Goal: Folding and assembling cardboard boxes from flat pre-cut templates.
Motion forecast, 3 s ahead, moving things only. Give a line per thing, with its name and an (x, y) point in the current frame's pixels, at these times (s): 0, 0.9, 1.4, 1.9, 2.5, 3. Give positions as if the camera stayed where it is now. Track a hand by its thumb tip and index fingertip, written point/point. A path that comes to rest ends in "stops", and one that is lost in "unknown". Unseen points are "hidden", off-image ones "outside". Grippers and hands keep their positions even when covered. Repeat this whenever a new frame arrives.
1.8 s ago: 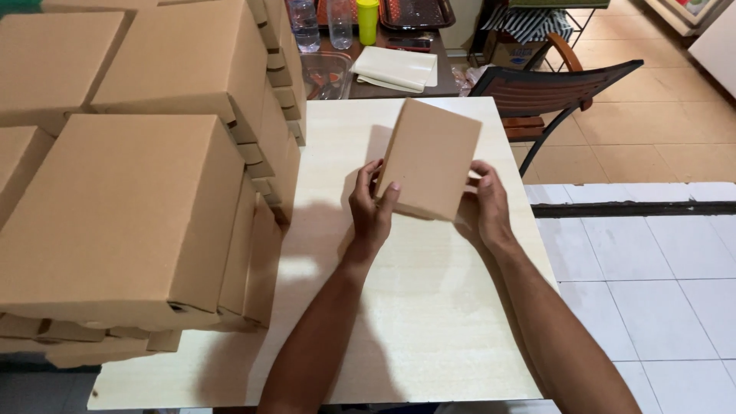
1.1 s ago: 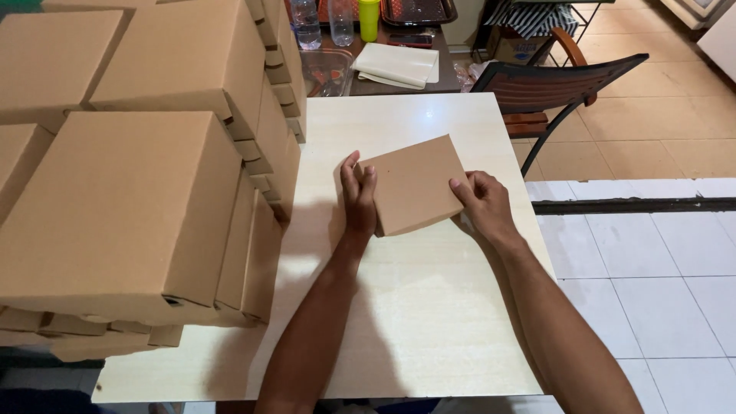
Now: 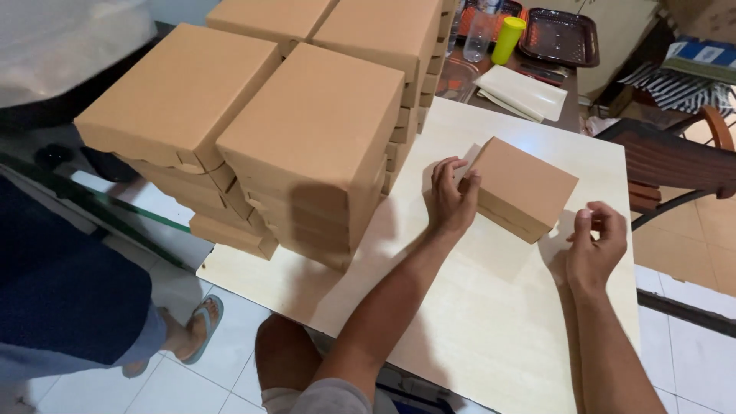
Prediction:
small brown cardboard box: (519, 189) (513, 176) (568, 203) (550, 184) (537, 168) (533, 178)
left hand: (475, 175)/(468, 165) (415, 164)/(417, 164) unknown
right hand: (582, 212)/(584, 207) (567, 218)/(590, 209) (599, 218)/(603, 204) (569, 217)/(569, 232) (562, 211)/(562, 204) (581, 211)/(589, 208)

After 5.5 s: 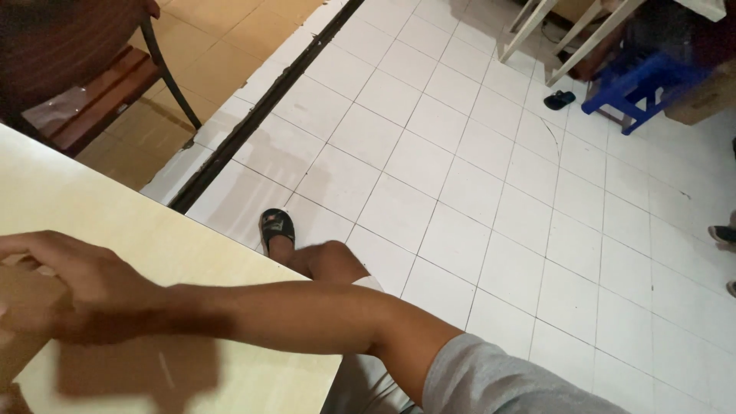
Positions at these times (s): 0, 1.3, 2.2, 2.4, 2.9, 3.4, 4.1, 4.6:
small brown cardboard box: (25, 313) outside outside outside outside outside outside outside
right hand: (12, 317)/outside (34, 288)/outside outside/(6, 412) outside outside outside outside outside

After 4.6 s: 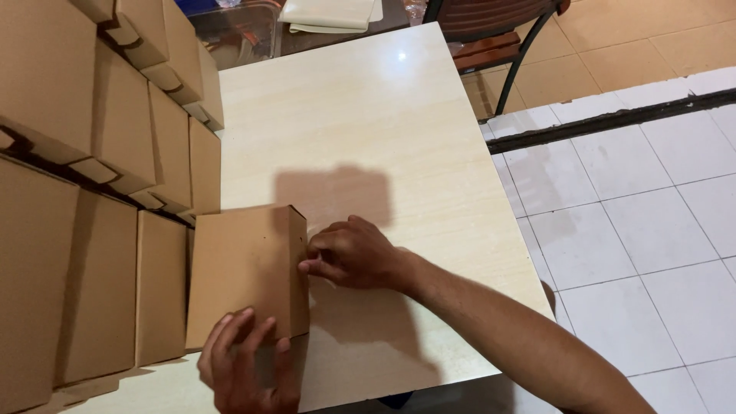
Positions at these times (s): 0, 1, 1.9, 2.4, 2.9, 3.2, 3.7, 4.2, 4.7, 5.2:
small brown cardboard box: (247, 274) (243, 275) (243, 275) (243, 275) (291, 236) (286, 184) (275, 146) (248, 138) (213, 112) (219, 108)
left hand: (281, 335)/(269, 323) (178, 394)/outside outside outside (202, 388)/(126, 400) (204, 389)/(136, 393) (206, 385)/(144, 387) (211, 375)/(158, 374) (210, 373)/(178, 368) (201, 378)/(180, 372)
right hand: (303, 267)/(329, 264) (310, 239)/(311, 212) (305, 240)/(302, 214) (245, 238)/(272, 172) (307, 192)/(308, 163) (318, 138)/(321, 99) (311, 175)/(298, 160) (290, 166)/(281, 155) (253, 132)/(254, 128) (291, 130)/(279, 116)

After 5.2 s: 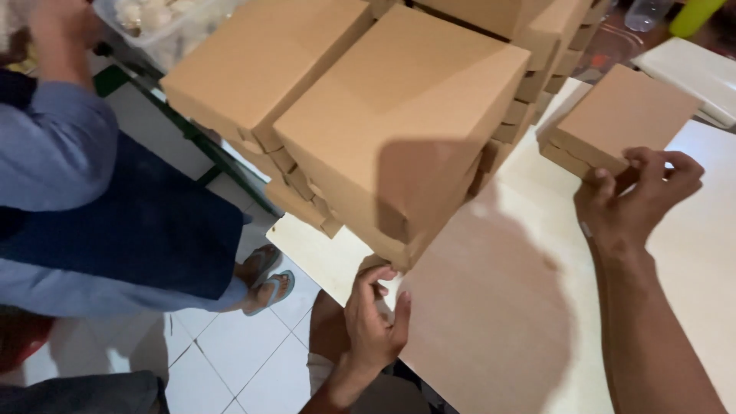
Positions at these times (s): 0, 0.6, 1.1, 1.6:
left hand: (406, 292)/(392, 273) (403, 294)/(392, 275) (402, 299)/(388, 275) (398, 273)/(351, 227)
right hand: (621, 176)/(628, 158) (609, 182)/(618, 160) (616, 168)/(646, 154) outside

